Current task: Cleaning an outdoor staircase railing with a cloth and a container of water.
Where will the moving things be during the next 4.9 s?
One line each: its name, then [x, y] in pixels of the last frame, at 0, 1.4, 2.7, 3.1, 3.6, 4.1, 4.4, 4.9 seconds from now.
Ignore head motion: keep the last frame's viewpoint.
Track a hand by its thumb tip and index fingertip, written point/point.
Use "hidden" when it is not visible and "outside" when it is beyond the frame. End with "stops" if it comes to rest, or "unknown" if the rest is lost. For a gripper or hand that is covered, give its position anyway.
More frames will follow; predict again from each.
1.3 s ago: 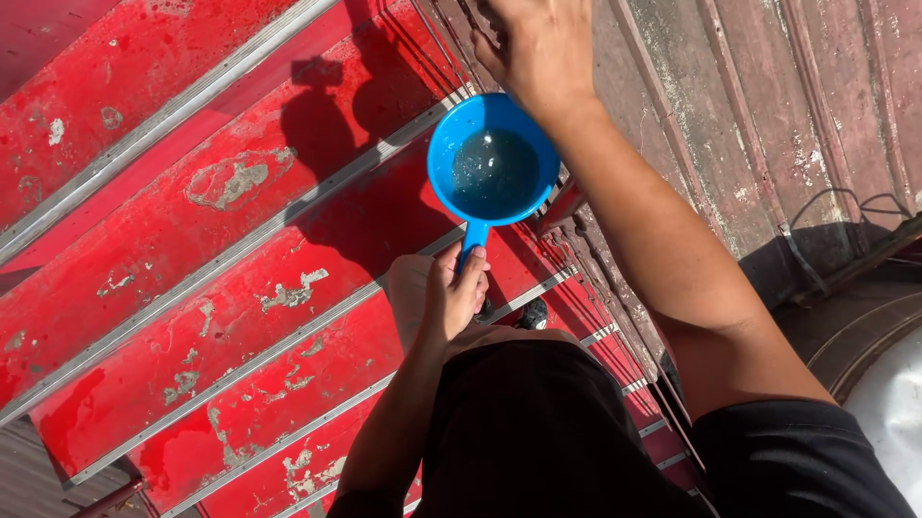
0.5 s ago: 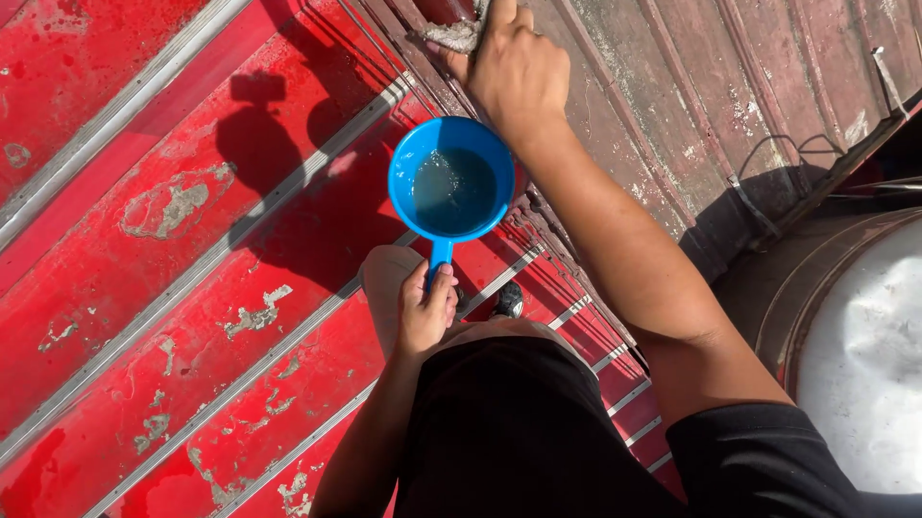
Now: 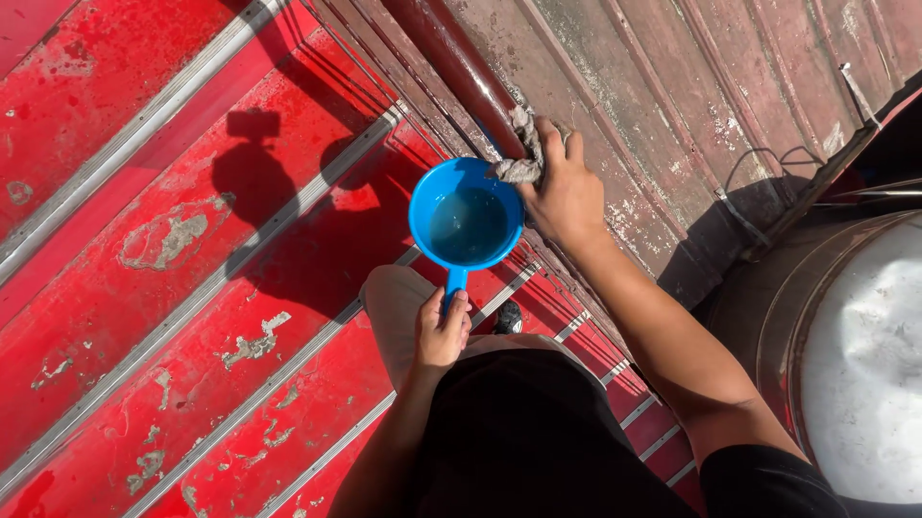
blue plastic water dipper: [465, 217] [484, 230] [511, 248] [537, 254] [551, 265] [550, 271] [563, 286] [582, 302]
grey-white cleaning cloth: [524, 147] [531, 153] [561, 186] [573, 200] [587, 241] [592, 241] [595, 245] [621, 279]
left hand: [461, 292]/[470, 311] [479, 307]/[482, 324] [500, 318]/[497, 332] [535, 319]/[535, 331] [557, 323]/[562, 337] [564, 330]/[568, 333] [575, 341]/[580, 352] [596, 357]/[599, 366]
right hand: [518, 176]/[539, 118] [523, 194]/[507, 167] [550, 228]/[553, 184] [553, 235]/[572, 190] [581, 260]/[572, 257] [592, 263]/[578, 246] [575, 266]/[609, 229] [606, 303]/[610, 287]

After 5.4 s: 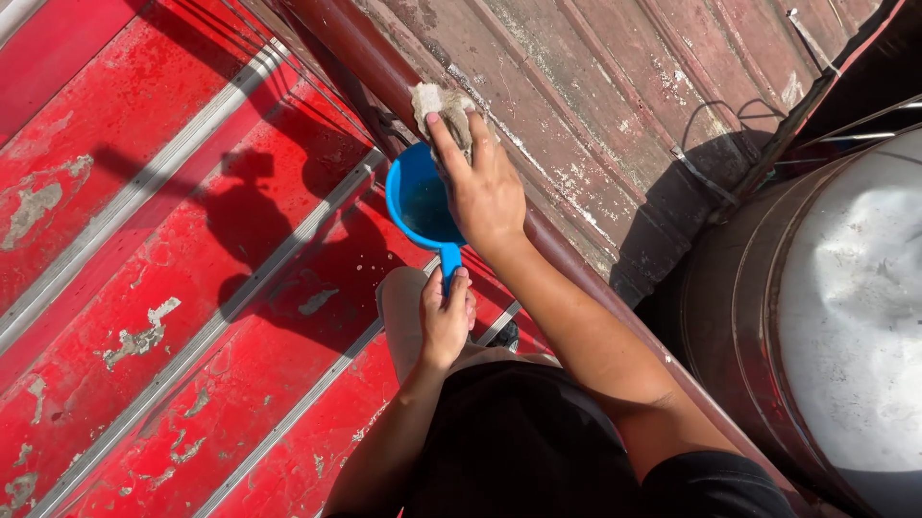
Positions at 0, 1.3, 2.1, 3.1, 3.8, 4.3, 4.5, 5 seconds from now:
blue plastic water dipper: [431, 199] [470, 226] [481, 247] [503, 254] [505, 285] [508, 281] [512, 284] [531, 295]
grey-white cleaning cloth: [444, 114] [499, 181] [473, 227] [525, 204] [547, 240] [549, 246] [553, 245] [566, 255]
left hand: [461, 270]/[470, 285] [483, 294]/[489, 310] [476, 318]/[475, 340] [498, 322]/[500, 338] [486, 347]/[488, 366] [478, 333]/[480, 356] [484, 334]/[491, 349] [519, 349]/[527, 357]
right hand: [440, 157]/[428, 116] [481, 209]/[505, 146] [482, 273]/[479, 250] [510, 232]/[550, 184] [532, 277]/[563, 228] [528, 283]/[571, 230] [530, 277]/[574, 228] [545, 285]/[585, 241]

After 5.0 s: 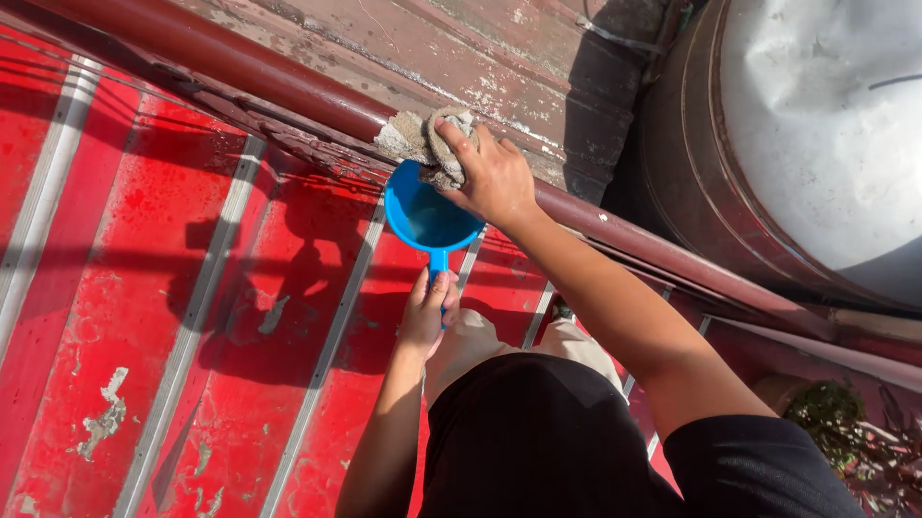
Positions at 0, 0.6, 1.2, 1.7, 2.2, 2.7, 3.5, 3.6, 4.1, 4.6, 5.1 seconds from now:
blue plastic water dipper: [432, 210] [491, 240] [521, 255] [532, 264] [548, 270] [556, 272] [576, 277] [576, 273] [599, 281] [586, 277] [586, 288]
grey-white cleaning cloth: [431, 144] [477, 166] [535, 197] [529, 187] [526, 190] [596, 226] [614, 251] [619, 246] [638, 251] [613, 238] [624, 240]
left hand: [442, 270]/[456, 277] [513, 291]/[525, 294] [543, 300]/[559, 304] [558, 310]/[571, 313] [569, 317]/[581, 319] [577, 318]/[587, 320] [600, 322]/[605, 325] [593, 320]/[599, 323] [608, 334]/[604, 344] [586, 330]/[585, 341] [591, 344]/[591, 355]
right hand: [429, 188]/[439, 117] [464, 201]/[501, 146] [537, 216]/[522, 201] [528, 215]/[529, 173] [516, 224]/[531, 185] [582, 241]/[601, 224] [620, 255]/[618, 225] [616, 259]/[621, 225] [636, 257]/[637, 229] [611, 255]/[617, 219] [615, 260]/[627, 220]

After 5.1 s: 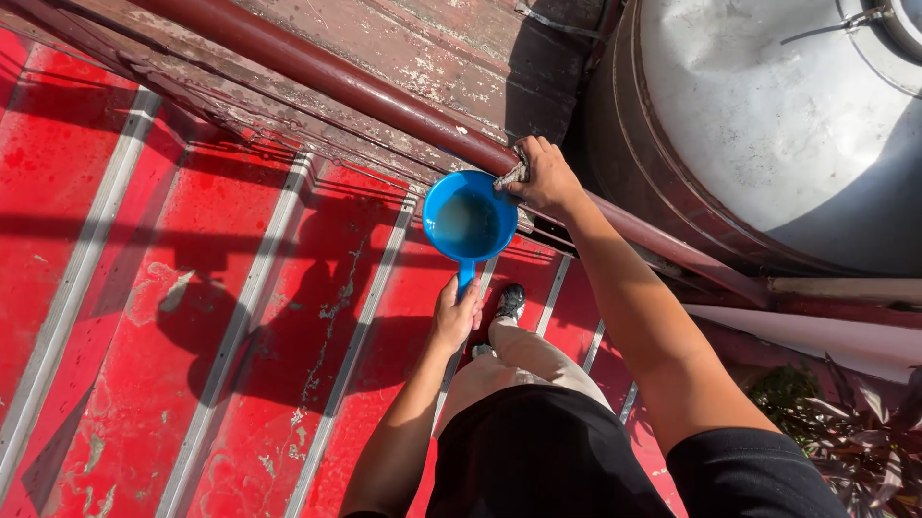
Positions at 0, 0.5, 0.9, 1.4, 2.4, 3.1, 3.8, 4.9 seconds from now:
blue plastic water dipper: [470, 217] [497, 220] [535, 226] [550, 239] [584, 249] [610, 272] [643, 277] [626, 275]
grey-white cleaning cloth: [514, 170] [534, 172] [561, 173] [539, 177] [621, 212] [614, 272] [634, 232] [650, 235]
left hand: [477, 280]/[478, 294] [508, 279]/[510, 290] [555, 275]/[563, 280] [579, 283]/[587, 288] [610, 291]/[617, 299] [626, 323]/[630, 333] [646, 317]/[649, 327] [639, 314]/[640, 323]
right hand: [507, 192]/[516, 147] [527, 182]/[524, 156] [555, 206]/[546, 201] [539, 205]/[544, 196] [617, 221]/[615, 200] [599, 273]/[586, 260] [624, 239]/[634, 219] [642, 239]/[653, 215]

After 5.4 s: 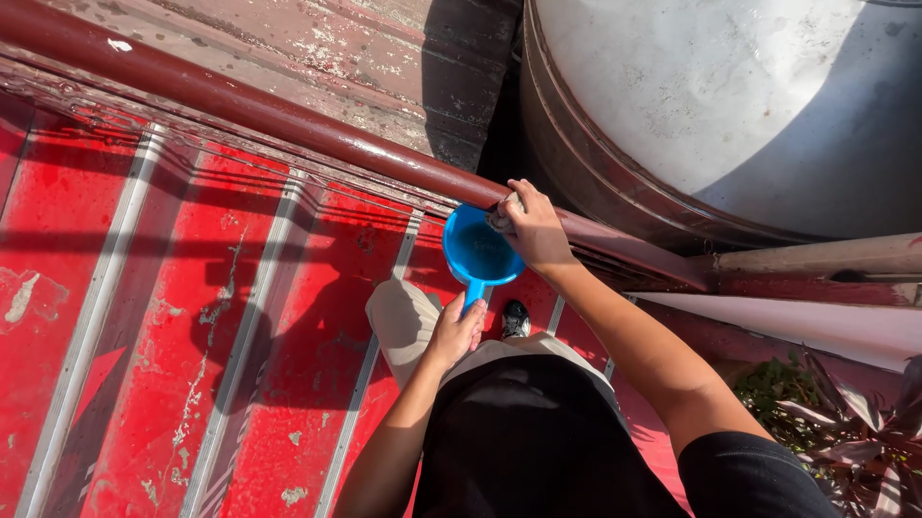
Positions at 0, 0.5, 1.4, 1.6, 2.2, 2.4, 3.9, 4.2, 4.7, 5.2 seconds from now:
blue plastic water dipper: [483, 246] [484, 247] [515, 254] [526, 259] [560, 263] [563, 262] [619, 292] [630, 296] [659, 311] [744, 391]
grey-white cleaning cloth: [506, 213] [525, 213] [534, 215] [533, 234] [559, 208] [593, 227] [638, 256] [652, 263] [669, 286] [792, 408]
left hand: [482, 300]/[485, 312] [479, 304]/[480, 315] [519, 313]/[522, 322] [535, 312]/[540, 321] [581, 310]/[584, 316] [585, 312]/[588, 319] [622, 338]/[622, 348] [621, 340]/[621, 350] [638, 354]/[636, 365] [693, 405]/[683, 411]
right hand: [504, 229]/[507, 207] [513, 238]/[517, 186] [528, 242]/[531, 197] [537, 248]/[535, 210] [551, 232]/[560, 206] [582, 244]/[599, 218] [627, 272]/[651, 234] [644, 273]/[665, 236] [666, 295]/[700, 264] [776, 409]/[803, 398]

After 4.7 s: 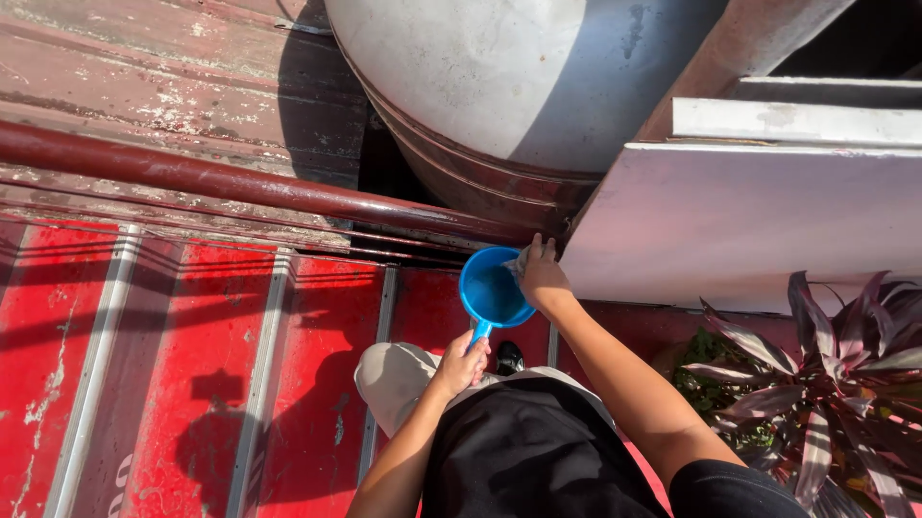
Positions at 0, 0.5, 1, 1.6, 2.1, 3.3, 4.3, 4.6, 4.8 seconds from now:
blue plastic water dipper: [497, 288] [601, 354] [708, 420] [815, 465] [859, 484] outside outside outside outside
grey-white cleaning cloth: [520, 265] [648, 359] [708, 475] hidden hidden hidden hidden outside outside
left hand: [484, 339]/[488, 352] [548, 381]/[541, 390] [646, 413]/[632, 417] [745, 446]/[729, 450] [808, 440]/[795, 440] [685, 479]/[672, 473] outside outside outside
right hand: [520, 276]/[543, 235] [630, 364]/[655, 345] [702, 460]/[704, 473] [766, 431]/[737, 436] [803, 446]/[783, 451] [793, 505]/[774, 509] outside outside outside

